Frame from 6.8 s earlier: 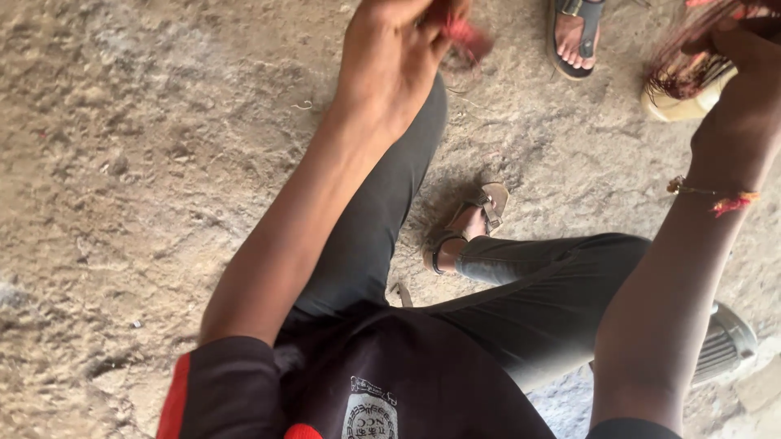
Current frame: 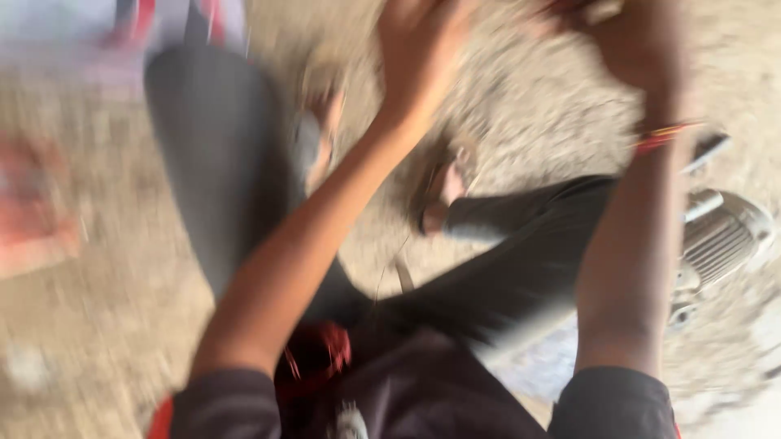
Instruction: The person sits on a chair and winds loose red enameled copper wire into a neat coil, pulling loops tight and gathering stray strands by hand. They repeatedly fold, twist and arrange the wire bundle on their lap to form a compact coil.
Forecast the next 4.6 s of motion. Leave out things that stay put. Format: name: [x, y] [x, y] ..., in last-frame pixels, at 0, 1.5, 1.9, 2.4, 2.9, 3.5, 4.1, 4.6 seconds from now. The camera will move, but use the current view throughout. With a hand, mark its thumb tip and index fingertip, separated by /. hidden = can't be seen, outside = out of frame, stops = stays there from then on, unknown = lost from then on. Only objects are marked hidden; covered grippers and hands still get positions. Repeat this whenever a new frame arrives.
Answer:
loose red copper wire coil: [561, 12] outside [449, 11] [440, 28] [423, 20] [431, 11] [438, 3] [426, 5]
left hand: [468, 4]/[468, 17] outside outside [459, 4]/[463, 18] outside/[441, 10] outside/[458, 11] [450, 5]/[465, 19] outside/[458, 3]
right hand: [555, 26]/[551, 0] outside outside outside outside outside [475, 19]/[474, 6] outside

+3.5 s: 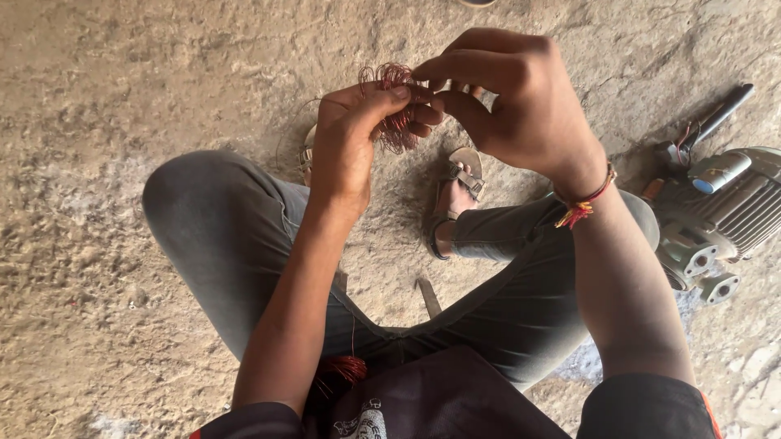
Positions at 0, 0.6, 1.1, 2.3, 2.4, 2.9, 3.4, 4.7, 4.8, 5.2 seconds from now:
loose red copper wire coil: [394, 107] [400, 99] [389, 103] [387, 56] [389, 56] [377, 56] [375, 60] [392, 89] stops
left hand: [395, 91]/[422, 94] [412, 96]/[430, 100] [391, 81]/[420, 86] [419, 77]/[429, 39] [416, 76]/[428, 42] [399, 69]/[409, 42] [367, 47]/[401, 36] [369, 66]/[397, 80] [366, 65]/[392, 77] [352, 58]/[379, 76]
right hand: [439, 91]/[418, 68] [438, 110]/[434, 101] [472, 77]/[479, 73] [472, 72]/[471, 94] [470, 70]/[457, 78] [496, 43]/[478, 53] [460, 70]/[447, 70] [495, 34]/[486, 29] [480, 48]/[476, 47] [457, 59]/[445, 56]

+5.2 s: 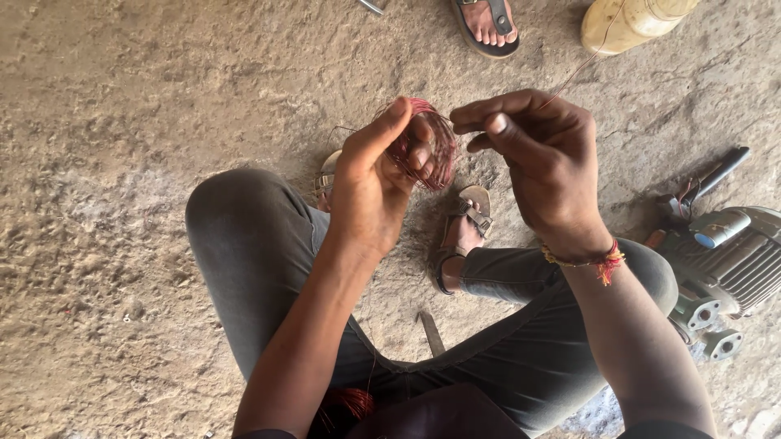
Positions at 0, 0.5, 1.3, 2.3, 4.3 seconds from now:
loose red copper wire coil: [422, 143] [390, 135] [394, 115] [364, 90] [361, 113]
left hand: [393, 112]/[415, 128] [356, 93]/[382, 106] [365, 95]/[381, 89] [362, 75]/[376, 68] [334, 91]/[372, 93]
right hand: [491, 120]/[479, 116] [618, 59]/[603, 67] outside [494, 122]/[539, 64] outside/[772, 58]

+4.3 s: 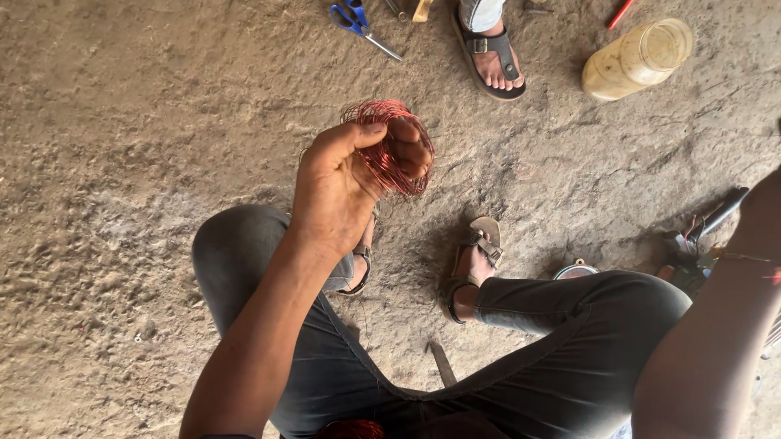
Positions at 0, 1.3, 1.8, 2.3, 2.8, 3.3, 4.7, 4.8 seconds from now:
loose red copper wire coil: [393, 148] [435, 159] [436, 157] [437, 162] [417, 164] [435, 188] [353, 157] [357, 160]
left hand: [371, 128]/[403, 131] [453, 171]/[477, 169] [451, 168]/[474, 143] [448, 172]/[477, 154] [425, 158]/[450, 165] [449, 177]/[461, 195] [333, 125]/[348, 148] [340, 129]/[353, 151]
right hand: [771, 106]/[760, 107] [486, 173]/[482, 157] [468, 176]/[467, 160] [465, 196]/[454, 176] [483, 181]/[487, 170] [469, 202]/[464, 194] [429, 264]/[416, 238] [422, 274]/[416, 244]

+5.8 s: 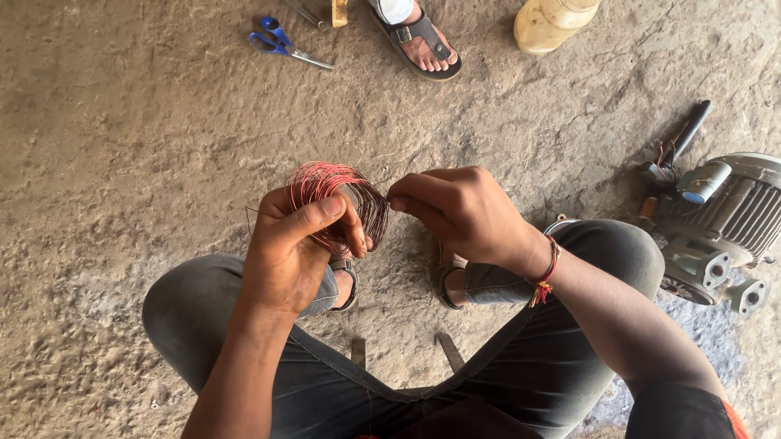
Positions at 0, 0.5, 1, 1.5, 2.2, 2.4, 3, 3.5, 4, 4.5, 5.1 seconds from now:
loose red copper wire coil: [338, 204] [342, 197] [329, 193] [338, 198] [299, 141] [318, 153] [345, 154] [354, 154] [361, 155] [337, 136] [338, 153]
left hand: [328, 203]/[345, 217] [329, 200]/[344, 206] [333, 180]/[357, 174] [347, 174]/[369, 175] [304, 153]/[326, 162] [318, 173]/[337, 191] [356, 186]/[374, 196] [376, 187]/[392, 205] [381, 177]/[399, 192] [330, 130]/[343, 161] [309, 113]/[328, 161]
right hand: [397, 209]/[392, 197] [431, 161]/[428, 154] [526, 82]/[510, 83] [414, 185]/[391, 140] [407, 142]/[400, 113] [436, 131]/[421, 80] [389, 148]/[392, 132] [397, 139]/[396, 131] [399, 120]/[404, 125] [346, 103]/[341, 81] [338, 102]/[328, 92]

